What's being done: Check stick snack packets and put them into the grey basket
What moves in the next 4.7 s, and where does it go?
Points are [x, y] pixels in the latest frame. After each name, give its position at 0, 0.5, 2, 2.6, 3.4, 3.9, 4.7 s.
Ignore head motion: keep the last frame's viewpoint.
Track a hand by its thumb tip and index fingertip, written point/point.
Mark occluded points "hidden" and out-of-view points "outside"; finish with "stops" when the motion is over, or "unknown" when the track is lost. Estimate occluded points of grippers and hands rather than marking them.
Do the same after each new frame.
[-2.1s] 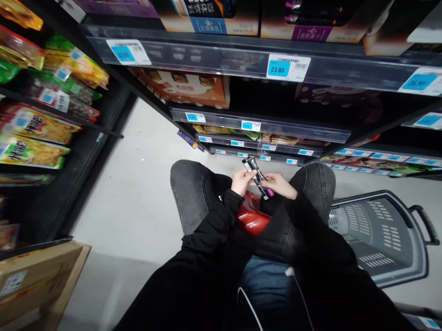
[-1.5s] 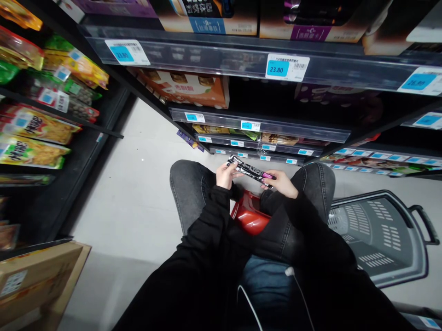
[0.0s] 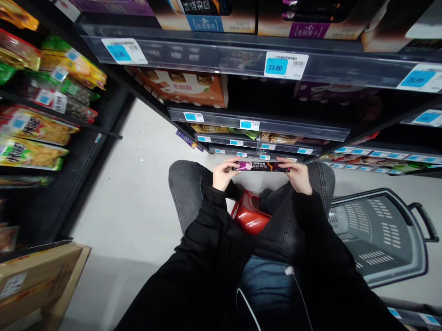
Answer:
black and purple stick packet: [260, 166] [260, 171] [259, 166] [258, 167] [260, 169] [264, 178] [270, 183]
left hand: [243, 171]/[240, 167] [246, 168]/[245, 167] [238, 168]/[240, 165] [238, 169]/[237, 161] [243, 171]/[242, 170] [261, 194]/[258, 190] [279, 190]/[276, 188]
right hand: [281, 169]/[279, 166] [278, 164]/[277, 168] [280, 170]/[281, 167] [281, 171]/[281, 171] [276, 170]/[277, 169] [272, 173]/[274, 165] [275, 165]/[274, 169]

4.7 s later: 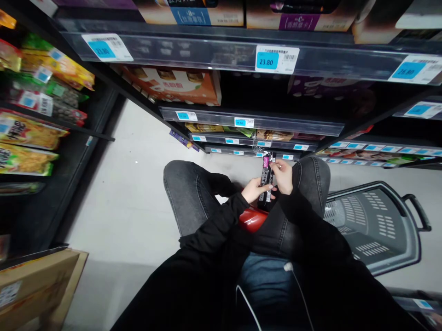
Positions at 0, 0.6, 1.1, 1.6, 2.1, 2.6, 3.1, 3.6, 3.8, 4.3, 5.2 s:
black and purple stick packet: [266, 180] [273, 184] [270, 168] [267, 163] [258, 165] [265, 173] [273, 178] [270, 182] [268, 183] [268, 183] [271, 174]
left hand: [275, 187]/[272, 185] [281, 195]/[278, 191] [261, 186]/[262, 175] [247, 174]/[250, 165] [236, 165]/[240, 166] [254, 192]/[252, 186] [267, 202]/[266, 197] [274, 198]/[276, 193] [272, 198]/[274, 194] [271, 186]/[271, 186] [270, 188]/[269, 186]
right hand: [271, 162]/[270, 166] [283, 157]/[280, 166] [293, 151]/[290, 160] [291, 153]/[291, 154] [279, 158]/[280, 161] [278, 158]/[279, 156] [282, 157]/[283, 154] [274, 160]/[274, 155] [271, 164]/[270, 158] [267, 166]/[268, 165] [278, 157]/[279, 156]

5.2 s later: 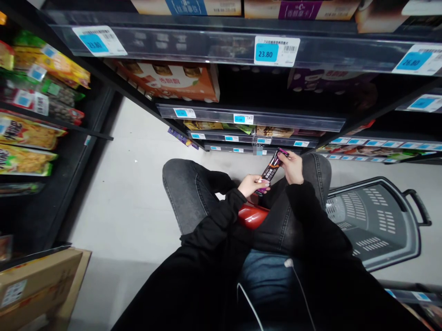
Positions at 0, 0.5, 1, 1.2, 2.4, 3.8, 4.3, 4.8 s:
black and purple stick packet: [271, 171] [262, 158] [260, 160] [256, 160] [258, 158] [336, 232] hidden hidden
brown and white cardboard display box: [401, 13] [401, 13] [401, 13] [401, 13] [401, 13] [401, 13] [401, 13] outside
left hand: [271, 185]/[269, 184] [244, 163]/[243, 164] [239, 165]/[238, 159] [240, 166]/[236, 155] [239, 163]/[238, 158] unknown
right hand: [278, 154]/[279, 153] [283, 151]/[285, 152] [285, 152]/[279, 154] [277, 157]/[280, 150] [281, 155]/[282, 153] [343, 234]/[345, 238] [338, 214]/[336, 215] outside

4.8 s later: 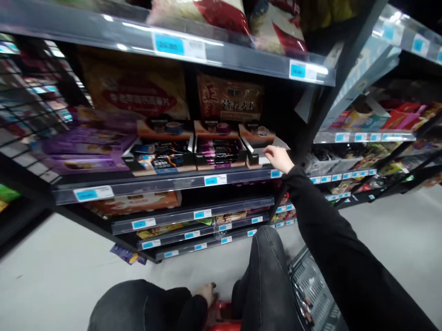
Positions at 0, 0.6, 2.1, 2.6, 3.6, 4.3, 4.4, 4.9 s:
brown and white cardboard display box: [261, 147] [261, 144] hidden hidden [252, 170] stops
right hand: [267, 156]/[263, 155] [239, 148]/[242, 145] [233, 239]/[234, 233] [241, 243]/[240, 240] [237, 250]/[236, 245] [237, 239]/[240, 243] [236, 241]/[239, 243] [238, 240]/[242, 235]

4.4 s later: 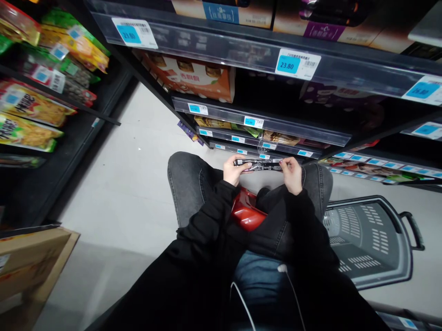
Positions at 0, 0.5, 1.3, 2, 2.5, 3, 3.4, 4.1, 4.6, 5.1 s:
black and purple stick packet: [261, 165] [263, 167] [266, 191] [267, 192] [252, 169] [258, 160] [262, 159] [262, 160] [262, 178] [266, 179]
left hand: [252, 163]/[245, 158] [249, 166]/[251, 160] [273, 187]/[273, 188] [274, 188]/[272, 189] [251, 161]/[248, 162] [244, 159]/[243, 159] [247, 161]/[247, 160] [248, 165]/[247, 160] [269, 180]/[265, 178] [274, 181]/[270, 179]
right hand: [281, 160]/[281, 163] [283, 161]/[288, 158] [267, 164]/[267, 168] [267, 162]/[267, 170] [257, 179]/[257, 176] [275, 162]/[277, 160] [288, 157]/[284, 157] [282, 160]/[284, 158] [265, 170]/[270, 161] [270, 164]/[270, 162]

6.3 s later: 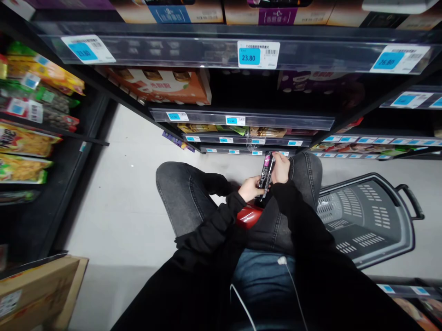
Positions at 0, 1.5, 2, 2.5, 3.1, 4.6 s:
black and purple stick packet: [265, 179] [346, 230] hidden hidden hidden hidden
left hand: [268, 193]/[268, 184] [244, 173]/[245, 170] [244, 183]/[241, 180] [239, 184]/[240, 181] [236, 186]/[237, 180] [246, 170]/[245, 168]
right hand: [274, 153]/[272, 153] [355, 234]/[357, 236] unknown

